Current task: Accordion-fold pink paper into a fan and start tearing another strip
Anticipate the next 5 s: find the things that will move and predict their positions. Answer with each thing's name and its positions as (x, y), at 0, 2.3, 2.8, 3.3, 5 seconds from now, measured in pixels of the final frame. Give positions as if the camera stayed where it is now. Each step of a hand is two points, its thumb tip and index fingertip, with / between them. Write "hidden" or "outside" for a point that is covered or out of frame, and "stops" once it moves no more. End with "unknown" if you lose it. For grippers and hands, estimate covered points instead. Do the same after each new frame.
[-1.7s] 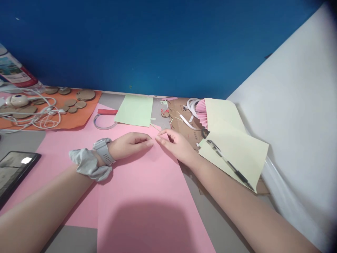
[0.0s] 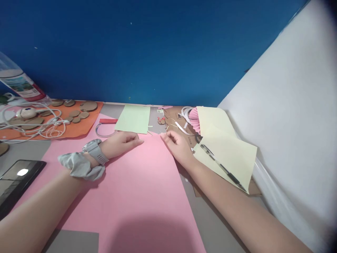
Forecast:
pink paper sheet: (146, 191) (149, 174) (149, 172) (148, 167) (146, 154)
left hand: (143, 142)/(132, 147) (129, 125)/(126, 137) unknown
right hand: (163, 134)/(167, 143) (176, 124)/(180, 135) (180, 123)/(183, 134) (174, 126)/(175, 135) (180, 122)/(179, 131)

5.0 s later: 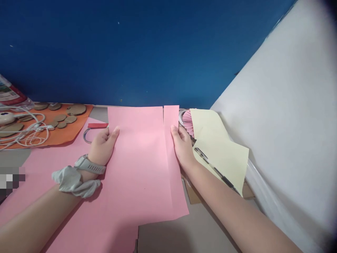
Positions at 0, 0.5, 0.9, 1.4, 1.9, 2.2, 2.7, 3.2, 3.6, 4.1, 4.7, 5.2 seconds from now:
pink paper sheet: (138, 160) (137, 159) (139, 150) (135, 146) (134, 144) (134, 143) (133, 142) (135, 136) (134, 134) (133, 131) (141, 133) (135, 134)
pink paper strip: (174, 158) (175, 161) (172, 148) (171, 147) (170, 147) (170, 147) (170, 145) (170, 137) (168, 131) (168, 133) (174, 129) (167, 129)
right hand: (173, 126)/(172, 135) (180, 124)/(171, 132) (170, 128)/(172, 137) (170, 128)/(171, 135) (171, 128)/(172, 136) (171, 128)/(172, 136) (174, 127)/(175, 137) (172, 128)/(171, 135) (167, 129)/(167, 135) (169, 129)/(169, 136) (175, 127)/(173, 129) (167, 130)/(171, 138)

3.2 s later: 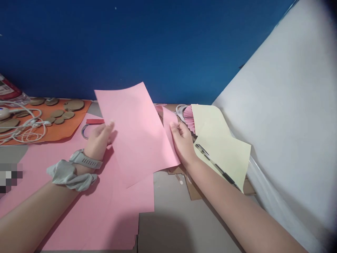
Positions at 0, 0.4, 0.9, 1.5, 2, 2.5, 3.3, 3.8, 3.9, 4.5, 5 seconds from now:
pink paper sheet: (135, 132) (134, 130) (132, 127) (141, 129) (134, 130) (135, 131) (134, 131) (134, 130) (134, 131) (133, 129) (135, 124)
pink paper strip: (170, 134) (168, 127) (169, 129) (175, 125) (167, 125) (168, 126) (167, 126) (167, 126) (167, 126) (166, 127) (173, 121)
left hand: (113, 123)/(111, 135) (113, 124)/(112, 129) (110, 123)/(109, 130) (129, 134)/(125, 141) (117, 124)/(118, 130) (117, 124)/(119, 130) (118, 124)/(119, 132) (117, 124)/(118, 133) (117, 124)/(118, 133) (114, 123)/(115, 130) (117, 124)/(119, 124)
right hand: (172, 124)/(172, 132) (167, 125)/(168, 131) (169, 125)/(170, 132) (176, 123)/(174, 125) (167, 126)/(171, 135) (168, 126)/(174, 137) (167, 127)/(168, 134) (167, 127)/(171, 135) (167, 126)/(170, 134) (171, 125)/(169, 134) (170, 124)/(170, 131)

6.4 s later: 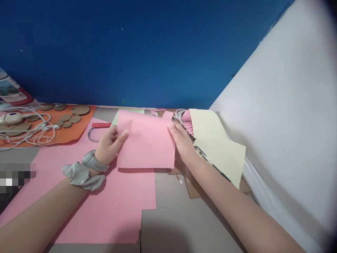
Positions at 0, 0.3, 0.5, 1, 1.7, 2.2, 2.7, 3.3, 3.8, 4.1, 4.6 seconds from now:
pink paper sheet: (146, 138) (150, 147) (147, 143) (158, 178) (147, 167) (146, 174) (143, 173) (149, 174) (151, 174) stops
left hand: (129, 134)/(125, 135) (129, 133)/(135, 128) (95, 112)/(125, 124) (126, 149)/(123, 153) (132, 168)/(131, 143) (148, 197)/(155, 166) (149, 195)/(152, 164) (145, 178)/(146, 175) (146, 179)/(151, 157) unknown
right hand: (169, 126)/(163, 124) (168, 131)/(165, 131) (174, 143)/(169, 143) (189, 153)/(191, 154) (184, 162)/(170, 149) (169, 178)/(154, 167) (173, 170)/(166, 158) (174, 172)/(175, 174) (176, 172)/(184, 179) (176, 178)/(188, 184) (181, 176)/(197, 185)

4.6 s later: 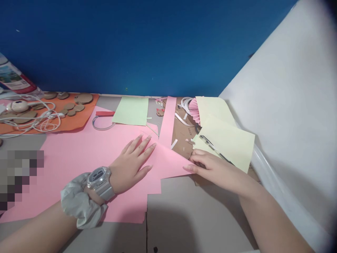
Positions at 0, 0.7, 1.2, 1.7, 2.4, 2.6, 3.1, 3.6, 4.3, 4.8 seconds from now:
pink paper sheet: (157, 162) (157, 162) (158, 161) (161, 162) (182, 194) (182, 194) (188, 188) (190, 172) stops
right hand: (187, 163)/(203, 172) (192, 163)/(207, 172) (192, 166)/(205, 173) (189, 163)/(198, 170) (189, 150)/(193, 159) (183, 157)/(193, 166) (184, 159)/(198, 168) (191, 161)/(206, 171) (193, 162)/(207, 171) (193, 159)/(207, 170)

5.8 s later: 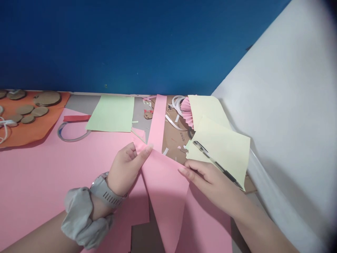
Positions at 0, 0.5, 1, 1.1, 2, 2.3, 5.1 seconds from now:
pink paper sheet: (182, 200) (180, 203) (186, 199) (186, 197) (185, 194) (185, 195) (182, 191)
left hand: (152, 145)/(143, 158) (150, 147)/(146, 156) (141, 140)/(145, 147) (142, 139)/(145, 145) (144, 140)/(141, 149) (139, 138)/(137, 147) (144, 141)/(144, 150)

